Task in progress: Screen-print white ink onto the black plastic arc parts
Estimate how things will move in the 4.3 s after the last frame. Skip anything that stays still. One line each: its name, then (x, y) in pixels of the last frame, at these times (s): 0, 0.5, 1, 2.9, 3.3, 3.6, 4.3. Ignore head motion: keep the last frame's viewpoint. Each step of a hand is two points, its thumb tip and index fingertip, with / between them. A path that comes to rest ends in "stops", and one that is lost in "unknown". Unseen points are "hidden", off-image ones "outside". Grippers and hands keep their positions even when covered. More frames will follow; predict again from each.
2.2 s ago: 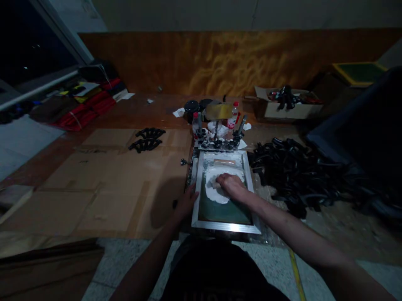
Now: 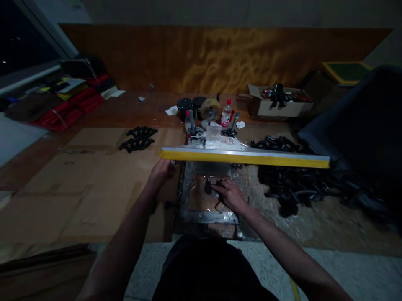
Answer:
aluminium screen-printing frame: (232, 153) (219, 189) (218, 188) (217, 152) (231, 151) (223, 183) (219, 188)
small ink squeegee: (214, 135) (214, 135) (211, 194) (215, 136) (215, 136) (215, 136) (213, 196)
black plastic arc part: (210, 187) hidden hidden (146, 199) (146, 201) stops
black plastic arc part: hidden hidden hidden (265, 179) (208, 188) hidden hidden
left hand: (169, 159)/(175, 166) (188, 188)/(189, 182) (192, 192)/(191, 183) (150, 204)/(147, 209) (172, 155)/(177, 160) (183, 176)/(188, 176) (191, 191)/(190, 185)
right hand: (222, 191)/(213, 186) (248, 167)/(244, 164) (220, 196)/(214, 197) (268, 190)/(264, 188) (218, 191)/(209, 186) unknown

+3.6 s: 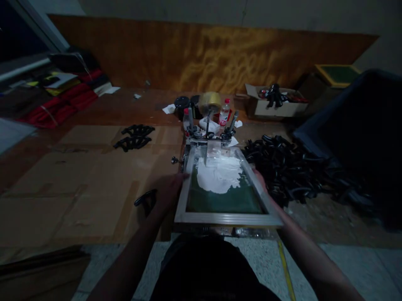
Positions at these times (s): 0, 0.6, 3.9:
small ink squeegee: (214, 150) (212, 193) (210, 184)
left hand: (183, 175)/(188, 174) (190, 190)/(189, 183) (189, 192)/(190, 186)

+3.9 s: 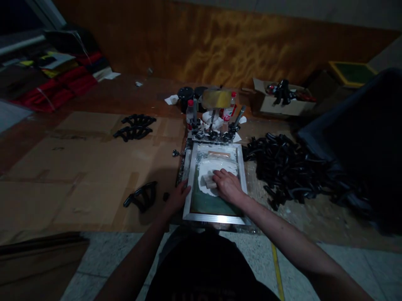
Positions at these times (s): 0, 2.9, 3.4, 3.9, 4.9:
aluminium screen-printing frame: (217, 181) (238, 143) (227, 173) (228, 173) hidden
small ink squeegee: (212, 180) (218, 143) (218, 143) (218, 143) (209, 181)
left hand: (190, 186)/(190, 180) (161, 149)/(168, 151) (175, 165)/(188, 169) (179, 164)/(191, 171) unknown
right hand: (218, 185)/(214, 183) (218, 186)/(210, 180) (253, 217)/(241, 205) (255, 150)/(255, 143) (218, 187)/(211, 185)

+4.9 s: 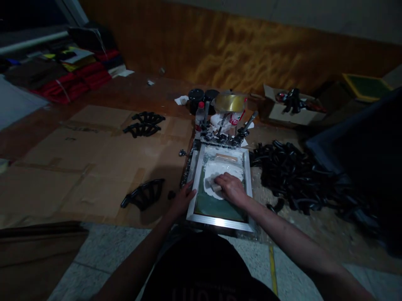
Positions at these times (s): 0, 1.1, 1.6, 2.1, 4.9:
small ink squeegee: (215, 183) (231, 131) stops
black plastic arc part: (158, 186) (158, 186) (150, 190) (146, 182) (146, 144)
black plastic arc part: (150, 189) (150, 189) (139, 195) (135, 180) (139, 144)
black plastic arc part: (141, 194) (141, 194) (130, 201) (126, 181) (132, 144)
black plastic arc part: (129, 200) (129, 200) (117, 211) (113, 181) (124, 145)
black plastic arc part: hidden (207, 179) (162, 185) (160, 183) hidden
right hand: (223, 190)/(216, 188) (219, 184)/(218, 181) (157, 195)/(157, 191) (153, 203)/(152, 192) (294, 198)/(293, 189)

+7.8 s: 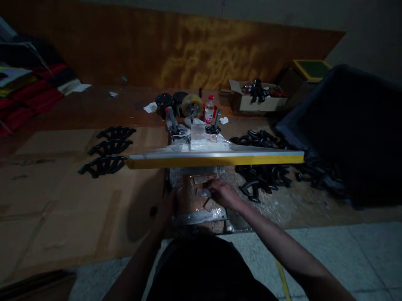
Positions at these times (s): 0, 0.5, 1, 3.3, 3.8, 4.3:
aluminium screen-printing frame: (210, 155) (210, 155) (208, 184) (215, 151) (221, 148) (209, 185)
black plastic arc part: (208, 185) (205, 183) hidden hidden hidden (128, 215)
black plastic arc part: hidden hidden hidden (249, 191) (194, 187) hidden
right hand: (213, 192)/(209, 192) (215, 185)/(208, 180) (232, 168)/(227, 165) (254, 193)/(247, 194) (199, 190)/(195, 186) (226, 159)/(226, 153)

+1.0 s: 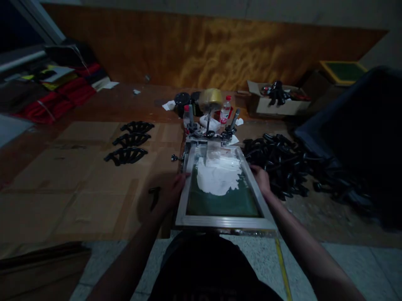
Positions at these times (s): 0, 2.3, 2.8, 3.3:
aluminium screen-printing frame: (220, 182) (228, 151) (234, 149) (218, 185)
black plastic arc part: hidden (263, 194) (206, 183) hidden
right hand: (246, 169)/(240, 166) (266, 198)/(258, 198) (211, 187)/(206, 184) (240, 160)/(240, 154)

